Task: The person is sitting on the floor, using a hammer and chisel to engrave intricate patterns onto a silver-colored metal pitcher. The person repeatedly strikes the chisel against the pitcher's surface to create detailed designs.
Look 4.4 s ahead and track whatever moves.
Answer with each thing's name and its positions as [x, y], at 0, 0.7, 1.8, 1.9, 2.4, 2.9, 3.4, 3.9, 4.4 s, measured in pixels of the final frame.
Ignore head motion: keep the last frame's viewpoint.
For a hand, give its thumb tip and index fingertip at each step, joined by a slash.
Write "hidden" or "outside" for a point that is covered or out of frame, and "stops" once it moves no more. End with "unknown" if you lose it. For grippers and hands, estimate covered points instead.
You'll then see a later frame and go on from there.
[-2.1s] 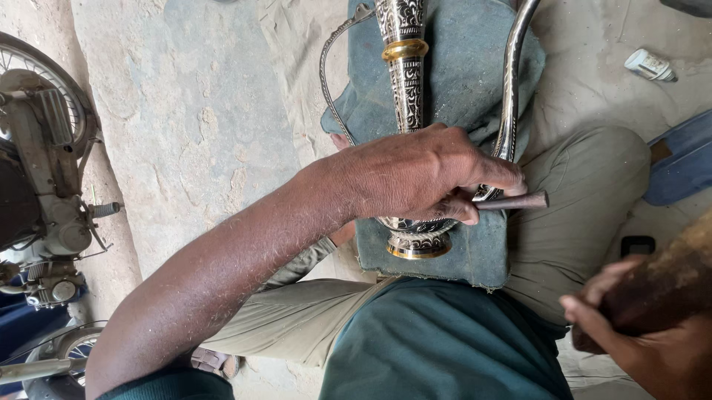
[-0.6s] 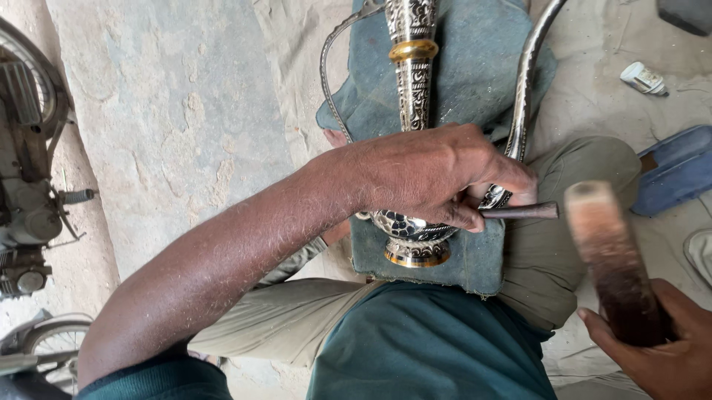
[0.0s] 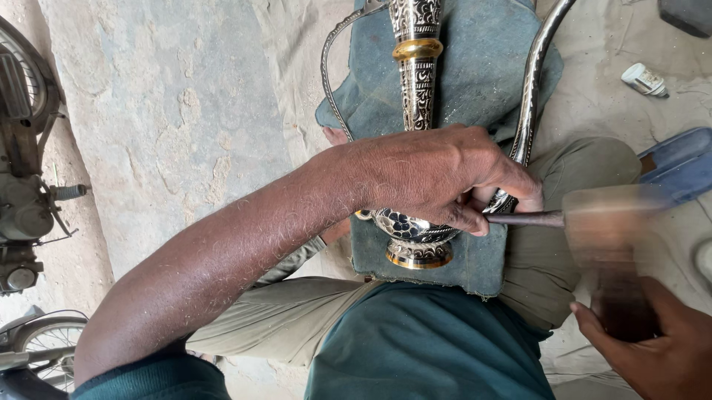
metal chisel: [517, 219] [517, 220] [510, 213] [510, 209] [512, 205] [517, 206] [513, 210] [484, 160] [488, 171]
wooden mallet stick: [612, 264] [631, 269] [681, 298] [678, 328] [641, 251] outside [660, 252] [683, 258] [621, 163]
left hand: [496, 242]/[550, 208] [488, 240]/[541, 213] [485, 238]/[536, 204] [477, 231]/[523, 199] [487, 232]/[538, 197] [487, 230]/[537, 199] [485, 236]/[539, 207] [481, 191]/[499, 151] [473, 203]/[504, 158]
right hand: [582, 319]/[599, 303] [586, 320]/[603, 305] [597, 324]/[618, 315] [608, 315]/[624, 315] [615, 306]/[641, 294] [614, 299]/[636, 289] [610, 292]/[637, 284] [644, 250]/[695, 211] [633, 212]/[647, 195]

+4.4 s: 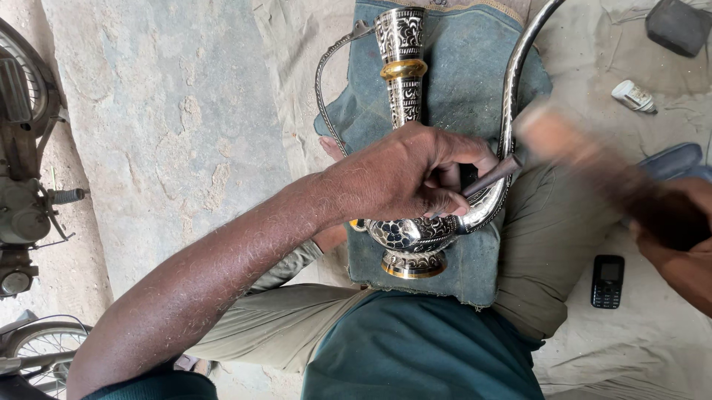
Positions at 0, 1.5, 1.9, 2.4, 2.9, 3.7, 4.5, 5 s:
metal chisel: [482, 183] [420, 160] [426, 162] [427, 162] [417, 159] stops
wooden mallet stick: [612, 176] [552, 63] [551, 70] [665, 57] [530, 103] [583, 66] [526, 109] [673, 71]
left hand: [467, 214]/[496, 171] [435, 185]/[411, 168] [438, 186]/[420, 168] [435, 190]/[419, 159] [434, 180]/[419, 161] [425, 181]/[419, 137] [433, 185]/[424, 158] [429, 187]/[406, 181]
right hand: [625, 223]/[638, 207] [610, 140]/[603, 101] [604, 142]/[587, 99] [610, 138]/[585, 89] [610, 138]/[577, 89] [599, 129]/[570, 84] [608, 152]/[582, 101] [622, 149]/[598, 101]

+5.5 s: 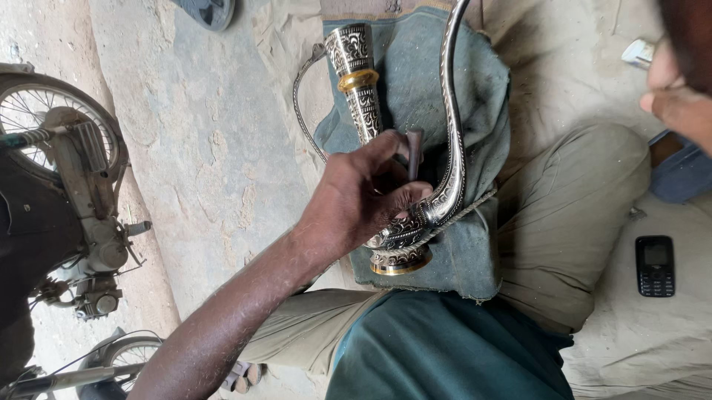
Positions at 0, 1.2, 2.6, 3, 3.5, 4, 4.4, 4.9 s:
metal chisel: [414, 164] [425, 160] [427, 164] [433, 166] [443, 165] [437, 170] [460, 199] [475, 207]
wooden mallet stick: [690, 39] [566, 96] [558, 122] [611, 78] [701, 105] [672, 232] [618, 175] [663, 247]
left hand: [426, 198]/[413, 175] [434, 187]/[433, 143] [433, 191]/[424, 160] [438, 197]/[423, 171] [440, 199]/[440, 165] [435, 203]/[445, 157] [452, 218]/[477, 177] [462, 223]/[495, 195]
right hand: [652, 123]/[623, 74] [631, 167]/[603, 115] [651, 181]/[639, 134] [637, 172]/[630, 142] [612, 168]/[630, 163] [616, 205]/[631, 216] [599, 256]/[616, 245] [580, 259]/[583, 259]

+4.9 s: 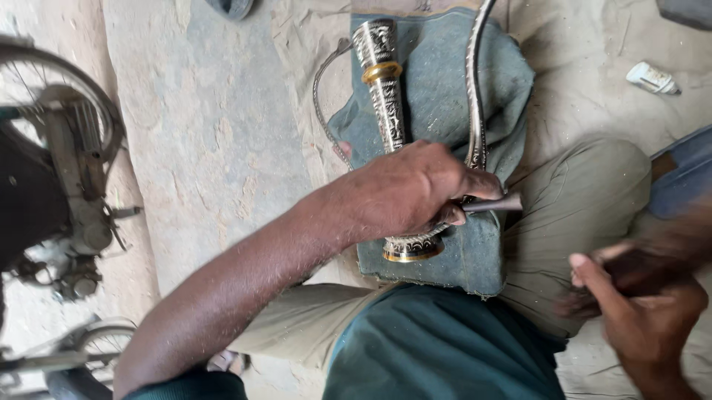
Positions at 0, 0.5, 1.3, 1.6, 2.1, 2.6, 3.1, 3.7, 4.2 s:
metal chisel: [484, 206] [492, 189] [490, 183] [490, 182] [489, 183] [493, 185] [497, 190] [480, 178] [502, 214]
wooden mallet stick: [656, 258] [661, 261] [605, 202] [629, 199] [617, 197] [660, 225] [638, 209] [681, 233] [622, 256]
left hand: [471, 221]/[505, 195] [478, 209]/[504, 174] [487, 203]/[518, 157] [469, 198]/[508, 154] [473, 207]/[505, 161] [481, 210]/[516, 158] [475, 212]/[509, 171] [468, 209]/[501, 156] [476, 229]/[518, 201]
right hand: [577, 266]/[580, 266] [610, 262]/[641, 248] [568, 260]/[585, 243] [581, 262]/[598, 246] [583, 260]/[593, 243] [579, 266]/[591, 251] [582, 271]/[596, 254] [602, 284]/[602, 272] [578, 299]/[596, 295]

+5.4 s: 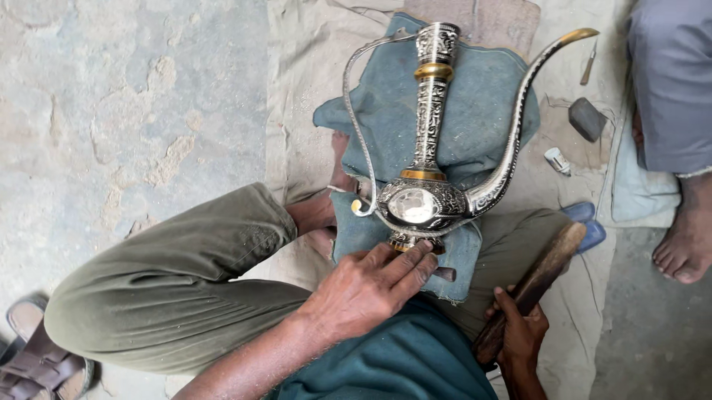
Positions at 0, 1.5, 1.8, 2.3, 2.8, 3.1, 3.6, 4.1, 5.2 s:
metal chisel: [442, 272] [468, 187] [466, 187] [465, 185] [462, 182] [463, 179] [453, 174] [458, 176] [461, 175]
wooden mallet stick: [534, 289] [571, 188] [556, 206] [560, 204] [605, 224] [608, 226] [618, 203] [556, 207] [606, 171]
left hand: [405, 286]/[428, 255] [461, 214]/[467, 197] [456, 214]/[460, 197] [457, 214]/[464, 191] [450, 206]/[453, 188] [458, 205]/[449, 190] [450, 199]/[443, 181] [454, 199]/[462, 170] [458, 198]/[467, 175]
right hand: [496, 283]/[507, 282] [538, 263]/[539, 239] [543, 271]/[548, 246] [541, 270]/[545, 242] [555, 243]/[567, 222] [554, 247]/[567, 230] [565, 225]/[592, 195] [572, 250]/[573, 228] [569, 256]/[569, 225]

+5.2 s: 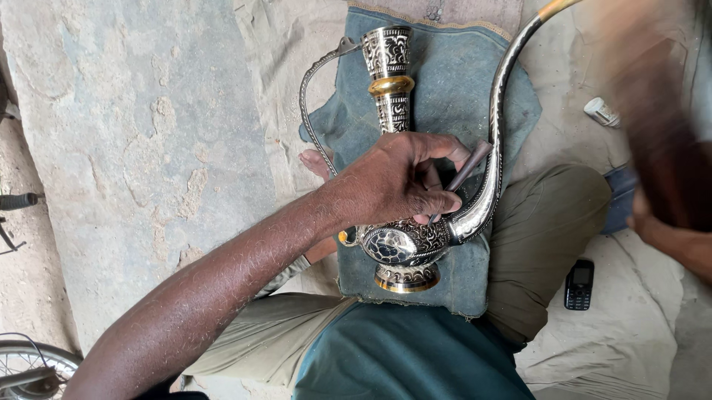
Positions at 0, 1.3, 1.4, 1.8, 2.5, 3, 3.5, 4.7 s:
engraved silver pitcher: [395, 127] [395, 127] [395, 127] [395, 127] [406, 184] [411, 186] [404, 160] [404, 160]
metal chisel: [462, 174] [472, 184] [474, 182] [491, 171] [359, 201] [337, 202] [422, 175] [436, 184]
wooden mallet stick: [662, 128] [616, 186] [694, 249] [594, 234] hidden hidden [484, 296] outside
left hand: [460, 203]/[470, 172] [459, 215]/[492, 183] [463, 215]/[478, 197] [461, 199]/[492, 172] [373, 227]/[365, 199] [355, 217]/[340, 198] [432, 207]/[431, 155] [444, 215]/[440, 161]
right hand: [629, 224]/[627, 187] [630, 226]/[653, 220] [635, 224]/[658, 215] [583, 288]/[597, 253] [517, 177]/[518, 155] [540, 166]/[546, 145] [515, 176]/[544, 143] [654, 171]/[680, 149]

